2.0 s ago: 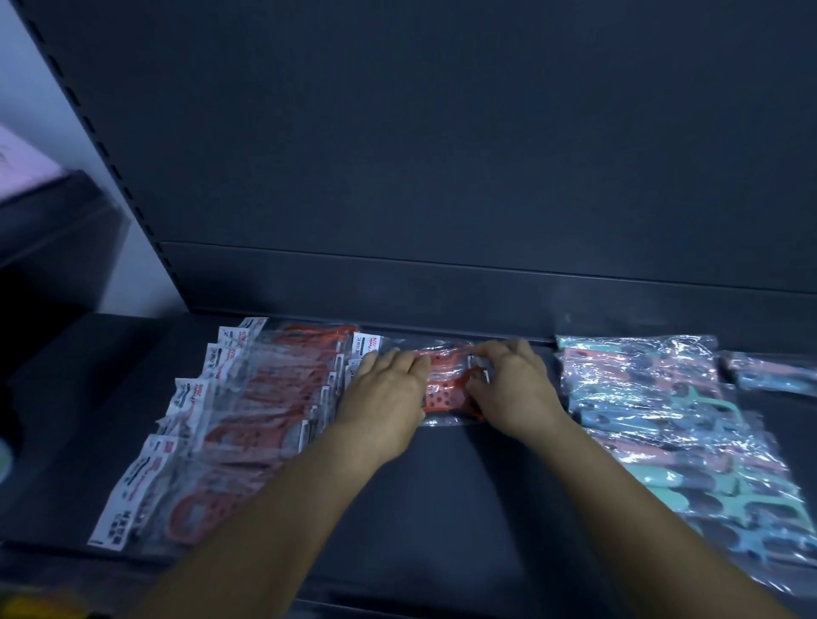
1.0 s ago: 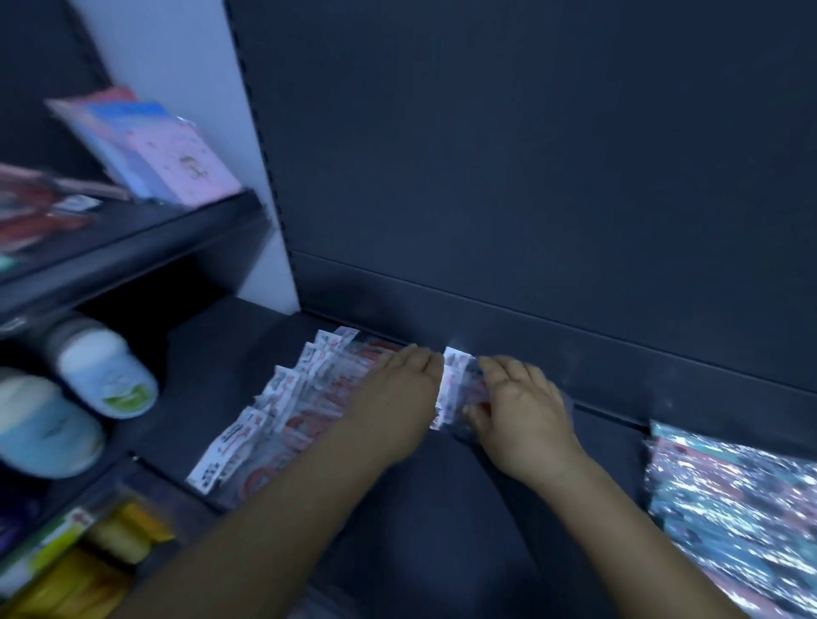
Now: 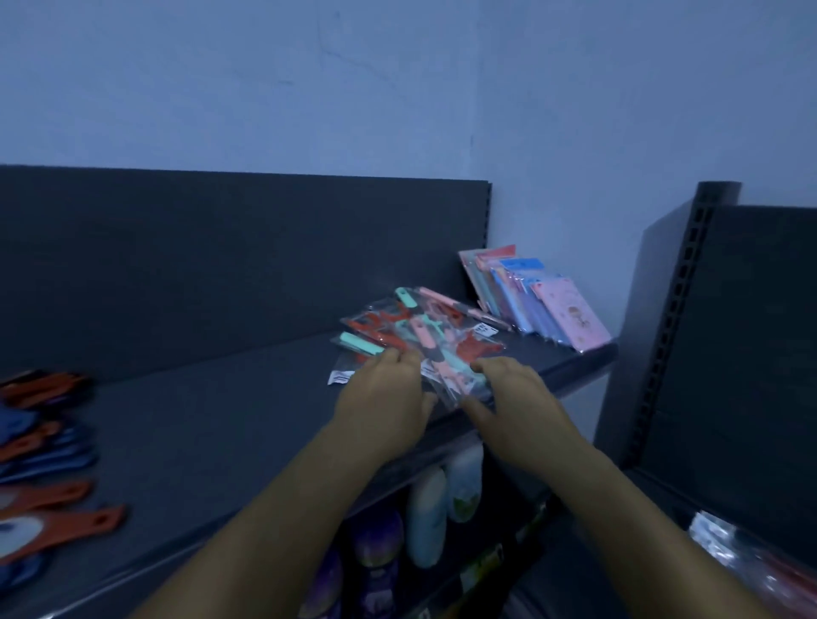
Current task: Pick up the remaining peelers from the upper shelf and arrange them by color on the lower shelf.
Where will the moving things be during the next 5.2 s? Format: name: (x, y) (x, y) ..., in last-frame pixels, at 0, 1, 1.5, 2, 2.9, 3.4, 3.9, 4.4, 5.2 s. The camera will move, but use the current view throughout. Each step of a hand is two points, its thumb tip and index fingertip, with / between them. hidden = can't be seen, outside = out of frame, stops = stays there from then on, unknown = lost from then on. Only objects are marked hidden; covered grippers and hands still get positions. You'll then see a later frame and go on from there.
bagged pink peeler: (428, 347) (385, 364) (373, 359) (362, 348) (338, 344) (327, 345) (340, 312) (590, 385) outside
bagged mint green peeler: (368, 347) (368, 347) (334, 343) (325, 336) (322, 336) (333, 337) (355, 309) (623, 389) outside
bagged mint green peeler: (457, 364) (457, 364) (396, 362) (390, 362) (364, 324) (349, 301) (384, 241) (704, 318) outside
bagged orange peeler: hidden hidden hidden hidden (359, 354) (355, 341) (374, 298) (651, 384) outside
bagged orange peeler: hidden (422, 353) (422, 351) (415, 349) (377, 346) (378, 334) (407, 291) (695, 381) outside
left hand: (436, 387)/(419, 348) (398, 367)/(367, 352) (395, 370)/(357, 340) (352, 370)/(328, 340) (345, 366)/(326, 350) (331, 358)/(330, 358) (361, 317)/(352, 300) (638, 411)/(634, 385) outside
right hand: (461, 394)/(471, 356) (433, 358)/(430, 375) (414, 361)/(418, 340) (405, 361)/(431, 336) (373, 376)/(386, 361) (364, 363)/(363, 353) (381, 307)/(381, 306) (662, 404)/(670, 400) outside

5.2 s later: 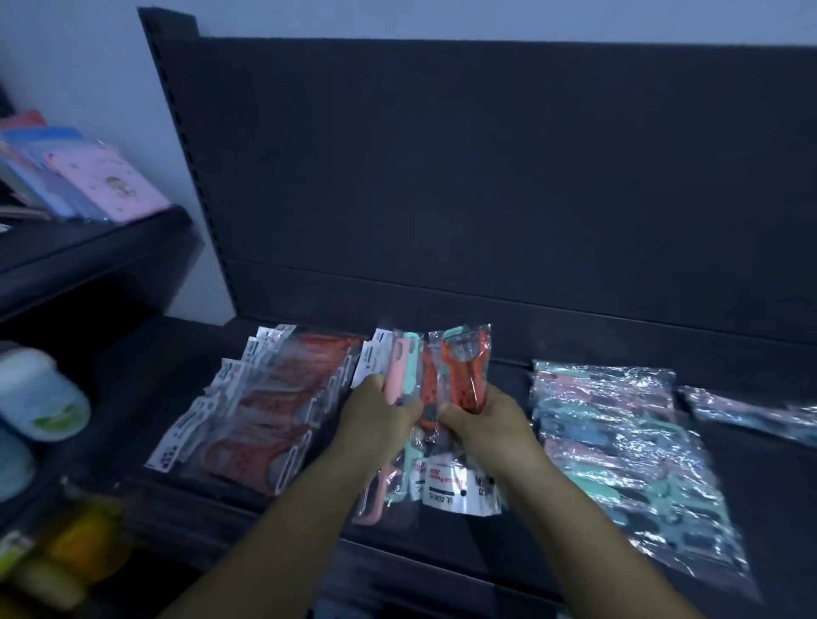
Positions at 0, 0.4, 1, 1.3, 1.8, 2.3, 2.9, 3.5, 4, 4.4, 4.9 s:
bagged pink peeler: (392, 396) (393, 427) (384, 406) (383, 402) (367, 404) (384, 413) (567, 450) (671, 556) (665, 569) (657, 576) (653, 574)
bagged mint green peeler: (410, 389) (407, 427) (397, 404) (399, 399) (383, 406) (406, 409) (543, 383) (650, 525) (650, 532) (638, 546) (651, 549)
bagged mint green peeler: (452, 337) (444, 375) (433, 427) (427, 427) (438, 438) (459, 458) stops
bagged orange peeler: (430, 383) (424, 438) (411, 449) stops
bagged orange peeler: (466, 380) (464, 419) (464, 413) (456, 413) (475, 422) (477, 432) (480, 445) stops
left hand: (421, 400)/(407, 392) (412, 441)/(393, 429) (389, 417)/(375, 406) (399, 409)/(387, 395) (381, 404)/(375, 392) (415, 389)/(410, 382) (551, 418)/(553, 401) (645, 542)/(633, 517) (596, 570)/(600, 539) (615, 554)/(586, 495) (604, 552)/(582, 500)
right hand: (442, 409)/(439, 407) (452, 432)/(445, 449) (457, 425)/(456, 431) (464, 410)/(466, 403) (486, 431)/(495, 403) (400, 414)/(396, 418) (548, 501)/(548, 470) (723, 587)/(714, 555) (738, 580)/(756, 558) (735, 581)/(748, 554) (741, 587)/(751, 562)

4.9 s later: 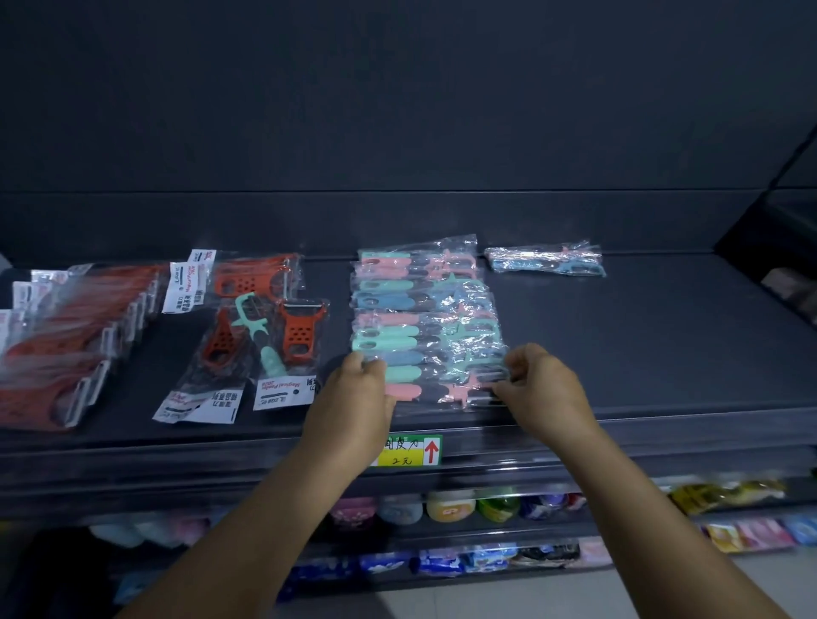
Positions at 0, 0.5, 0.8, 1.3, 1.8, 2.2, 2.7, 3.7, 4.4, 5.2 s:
bagged mint green peeler: (262, 340) (262, 340) (262, 340) (212, 317) (232, 312) (348, 306) (548, 271) (555, 277) stops
bagged orange peeler: (220, 346) (220, 346) (220, 346) (220, 346) (220, 346) (220, 346) (220, 346) (220, 346) (203, 325) (237, 296)
bagged orange peeler: (300, 337) (300, 337) (300, 337) (300, 337) (300, 337) (300, 337) (300, 337) (300, 337) (293, 352) (295, 370)
left hand: (391, 385)/(379, 352) (274, 357)/(266, 329) (223, 371)/(215, 355) (249, 359)/(222, 327) (222, 341)/(225, 340) (314, 312)/(331, 306) (502, 273)/(520, 255) (450, 296)/(452, 267) (231, 353)/(228, 325) (208, 305)/(235, 268)
right hand: (496, 381)/(507, 362) (350, 351)/(341, 329) (270, 362)/(261, 361) (270, 358)/(258, 332) (274, 354)/(262, 330) (390, 274)/(400, 257) (592, 262)/(584, 266) (504, 265)/(505, 250) (275, 332)/(275, 305) (294, 329)/(316, 325)

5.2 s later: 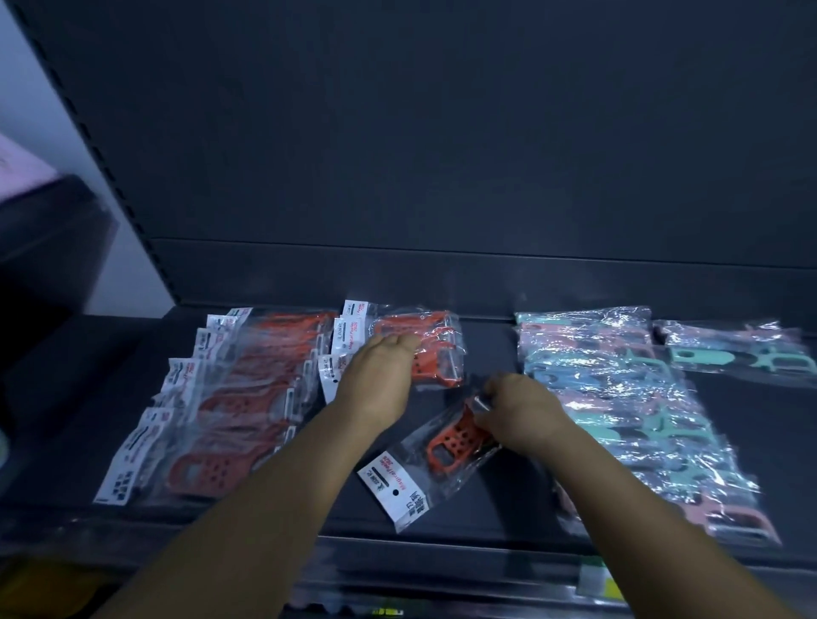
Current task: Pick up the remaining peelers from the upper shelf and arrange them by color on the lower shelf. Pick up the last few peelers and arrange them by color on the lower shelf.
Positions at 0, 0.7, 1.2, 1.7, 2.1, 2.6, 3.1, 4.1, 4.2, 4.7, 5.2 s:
bagged orange peeler: (456, 443) (437, 403) (433, 384) hidden hidden hidden hidden hidden hidden hidden hidden
left hand: (389, 370)/(415, 332) (408, 407)/(420, 370) (394, 374)/(419, 330) (313, 355)/(311, 303) outside outside outside outside outside outside outside
right hand: (473, 403)/(487, 397) (463, 387)/(470, 394) (452, 378)/(462, 362) (354, 345)/(354, 301) outside/(9, 274) outside outside outside outside outside outside

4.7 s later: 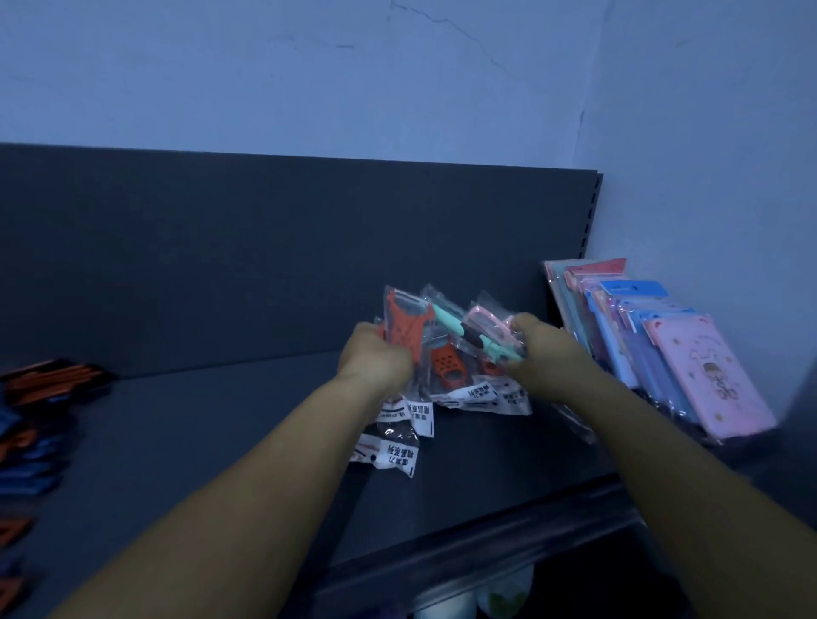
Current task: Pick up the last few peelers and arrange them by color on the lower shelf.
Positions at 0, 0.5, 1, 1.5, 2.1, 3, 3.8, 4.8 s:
bunch of bagged orange peelers: (403, 345) (488, 403) hidden hidden hidden hidden hidden hidden
bagged mint green peeler: (472, 334) (561, 347) hidden hidden hidden hidden hidden hidden
bagged pink peeler: (536, 376) (632, 472) hidden hidden hidden hidden hidden hidden
bagged pink peeler: (500, 329) (611, 379) hidden hidden hidden hidden hidden hidden
left hand: (409, 359)/(406, 342) (491, 429)/(489, 390) unknown
right hand: (499, 360)/(505, 335) (587, 419)/(596, 387) unknown

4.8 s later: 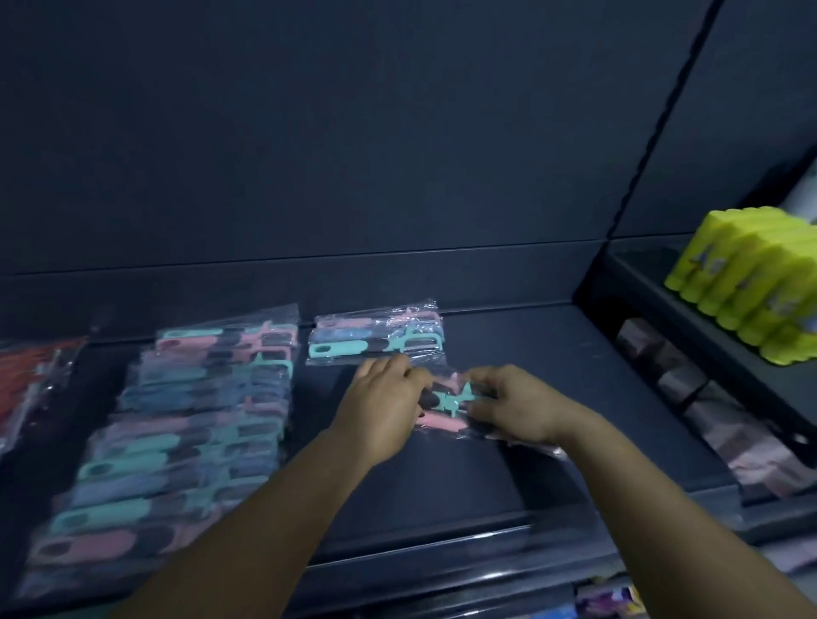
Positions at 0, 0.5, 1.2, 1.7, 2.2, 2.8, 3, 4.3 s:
bagged mint green peeler: (440, 400) (430, 378) (385, 354) stops
bagged pink peeler: (475, 430) (474, 429) (474, 429) (474, 429) (476, 426) (390, 373) stops
bagged pink peeler: (462, 385) (477, 403) (459, 396) (458, 366) (499, 379) (487, 379) (475, 376) (391, 379)
left hand: (423, 393)/(436, 370) (413, 383)/(409, 368) (365, 367)/(367, 358) (431, 363)/(426, 339) (453, 415)/(450, 406) (363, 367)/(359, 357) (390, 357)/(386, 323) (345, 412)/(356, 390)
right hand: (465, 408)/(455, 403) (483, 374)/(471, 367) (448, 385)/(457, 391) (457, 372)/(457, 365) (488, 371)/(489, 369) (470, 345)/(473, 344) (461, 340)/(464, 338) (439, 370)/(437, 367)

